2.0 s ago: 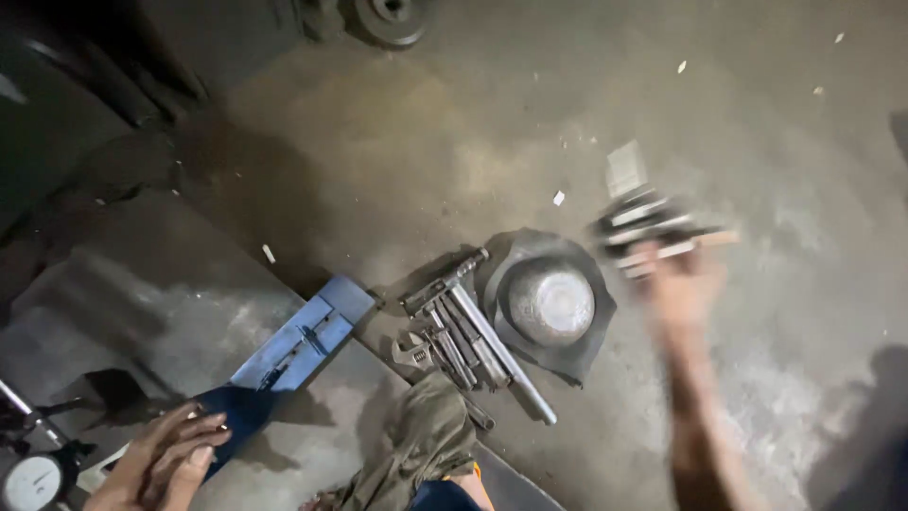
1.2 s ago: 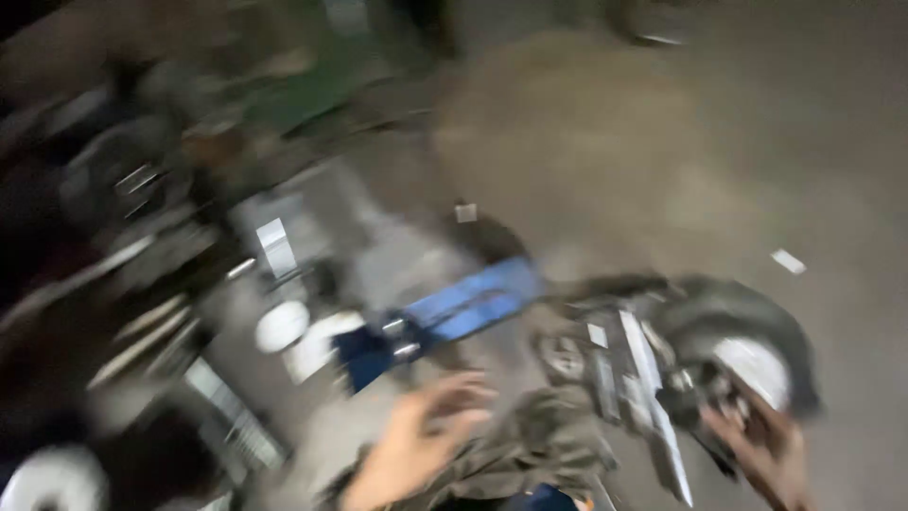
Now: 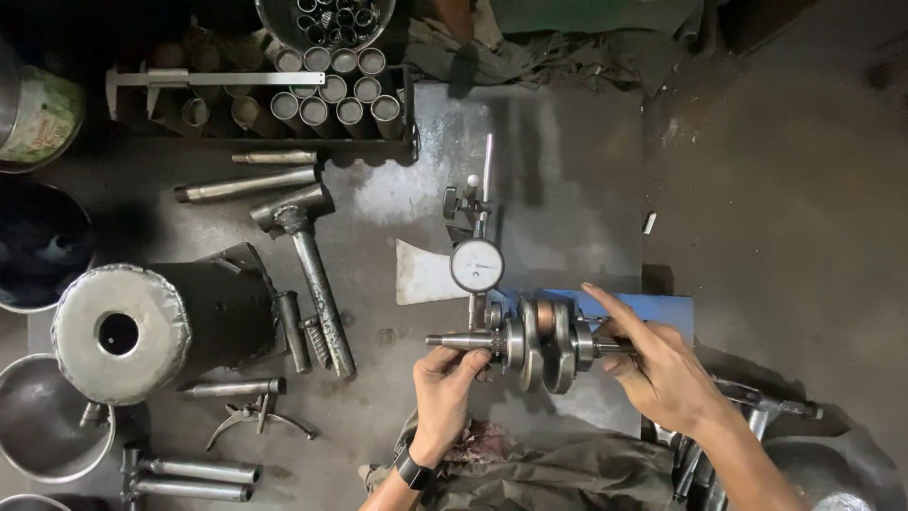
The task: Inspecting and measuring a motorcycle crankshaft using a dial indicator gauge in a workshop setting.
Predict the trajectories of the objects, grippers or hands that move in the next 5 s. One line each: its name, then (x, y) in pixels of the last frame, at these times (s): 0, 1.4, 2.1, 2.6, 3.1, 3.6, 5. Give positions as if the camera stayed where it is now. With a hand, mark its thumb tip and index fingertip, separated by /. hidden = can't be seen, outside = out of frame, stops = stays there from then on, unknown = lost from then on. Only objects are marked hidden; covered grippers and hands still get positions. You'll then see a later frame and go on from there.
steel motorcycle crankshaft with connecting rod: (546, 343) (532, 340) (535, 341) (536, 340) (525, 343) stops
left hand: (484, 354)/(487, 347) (503, 369)/(487, 328) (480, 354)/(486, 341) (482, 356)/(476, 329) (493, 368)/(468, 322) stops
right hand: (603, 361)/(590, 280) (600, 358)/(600, 339) (602, 347)/(602, 349) (602, 354)/(600, 345) (589, 361)/(588, 333) (591, 351)/(590, 348) (592, 351)/(589, 335)

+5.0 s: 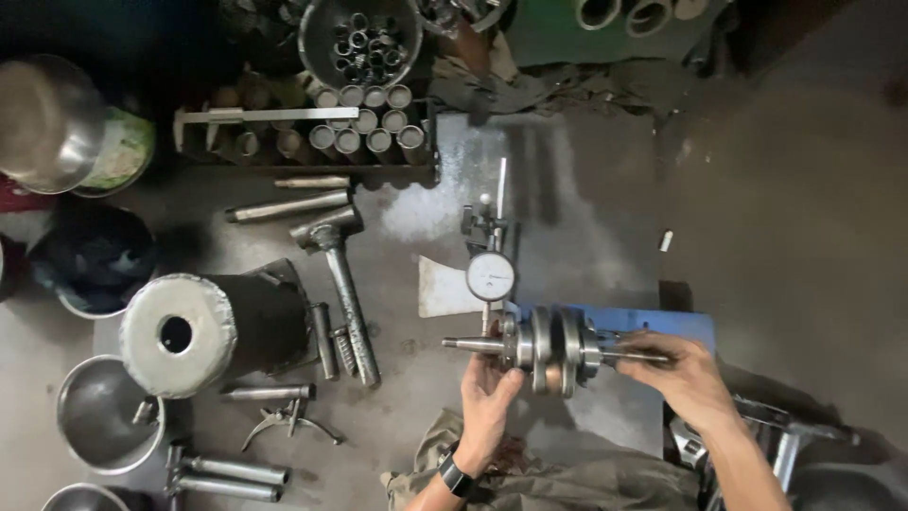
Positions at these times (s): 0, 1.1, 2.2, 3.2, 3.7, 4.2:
right hand: (624, 367)/(621, 351) (636, 348)/(625, 346) (631, 369)/(630, 366) (629, 368)/(626, 362) (637, 356)/(622, 343) (627, 371)/(625, 365)

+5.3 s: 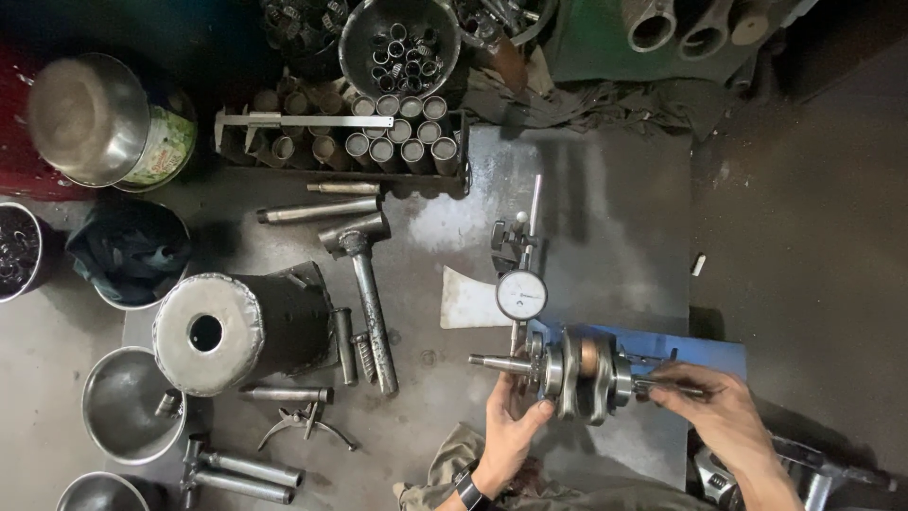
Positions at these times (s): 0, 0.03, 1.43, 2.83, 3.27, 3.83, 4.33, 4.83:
left hand: (552, 403)/(533, 355) (551, 403)/(533, 355) (546, 384)/(525, 336) stops
right hand: (654, 393)/(654, 384) (653, 395)/(654, 383) (652, 386)/(648, 385) (644, 398)/(647, 378) (657, 381)/(654, 395) (659, 391)/(656, 388) (662, 386)/(653, 365) (658, 391)/(653, 390)

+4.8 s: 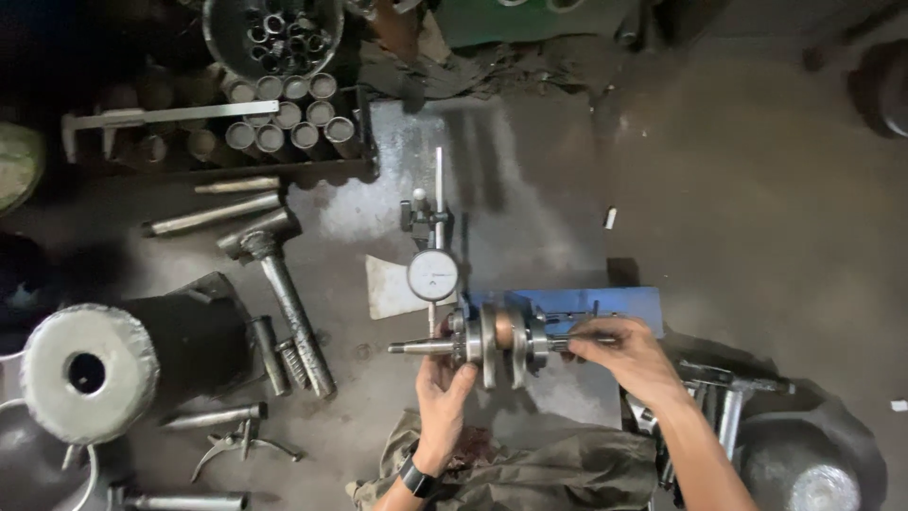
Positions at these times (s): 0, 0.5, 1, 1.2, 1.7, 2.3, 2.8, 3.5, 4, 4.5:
steel motorcycle crankshaft with connecting rod: (504, 343) (508, 349) (508, 347) (507, 348) (506, 352) (524, 341) (517, 345) (512, 341) (513, 345) (510, 328)
left hand: (471, 365)/(447, 323) (475, 376)/(447, 325) (474, 373)/(451, 328) (473, 373)/(448, 326) (474, 377)/(441, 326) (491, 386)/(448, 323) (488, 381)/(445, 323) (479, 373)/(447, 320) (478, 376)/(447, 323) (454, 348)/(457, 340)
right hand: (574, 346)/(571, 346) (576, 367)/(565, 321) (575, 349)/(573, 344) (571, 360)/(571, 339) (584, 333)/(574, 337) (593, 350)/(591, 330) (586, 346)/(576, 319) (578, 355)/(574, 328) (591, 330)/(583, 338) (581, 324)/(586, 342)

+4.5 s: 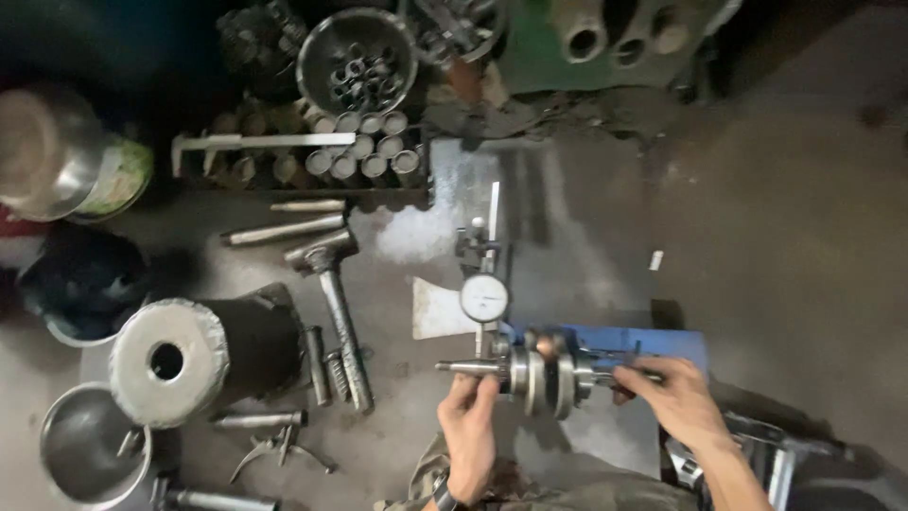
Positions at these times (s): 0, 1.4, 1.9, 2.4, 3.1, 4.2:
steel motorcycle crankshaft with connecting rod: (549, 373) outside outside outside (580, 419) (551, 395)
left hand: (492, 386)/(495, 379) (572, 366)/(570, 321) (526, 371)/(533, 333) outside/(703, 497) (509, 426)/(512, 415) (493, 406)/(487, 384)
right hand: (622, 378)/(626, 397) outside outside outside (642, 486)/(630, 352) (638, 392)/(622, 359)

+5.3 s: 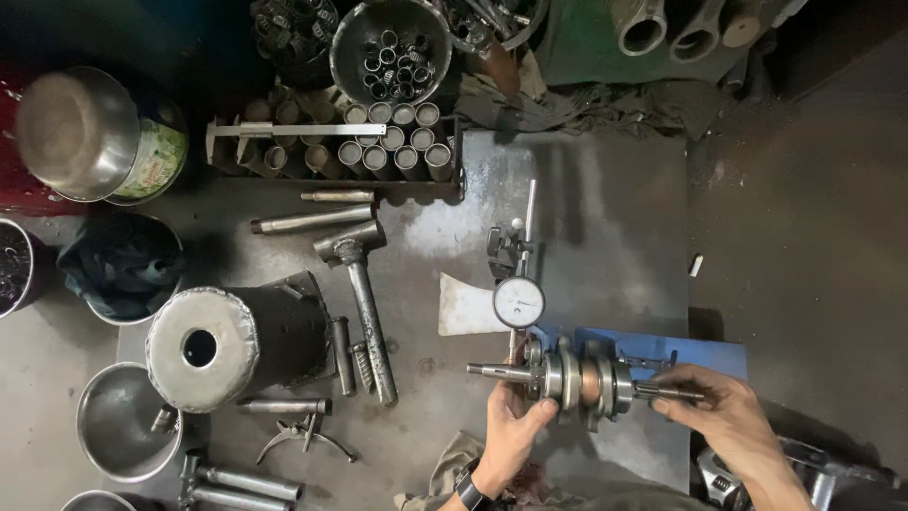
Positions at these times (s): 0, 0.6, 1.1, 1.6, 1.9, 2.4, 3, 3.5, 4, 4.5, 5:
steel motorcycle crankshaft with connecting rod: (586, 380) (585, 381) (586, 382) (577, 357) (564, 412) (608, 468) (645, 441) (670, 443) (641, 402) (605, 376) (599, 370)
left hand: (553, 402)/(528, 348) (550, 401)/(529, 348) (551, 401)/(530, 348) (522, 364)/(532, 354) (492, 354)/(536, 345) (602, 345)/(636, 370) (602, 471)/(576, 387) (585, 438)/(573, 382) (561, 398)/(563, 380) (530, 374)/(533, 368) (525, 370)/(529, 367)
right hand: (659, 404)/(662, 392) (658, 399)/(656, 393) (669, 382)/(652, 377) (657, 372)/(653, 369) (668, 463)/(659, 442) (656, 508)/(636, 490) (832, 450)/(773, 423) (880, 456)/(809, 421) (718, 402)/(705, 373) (637, 366)/(633, 349) (626, 369)/(623, 352)

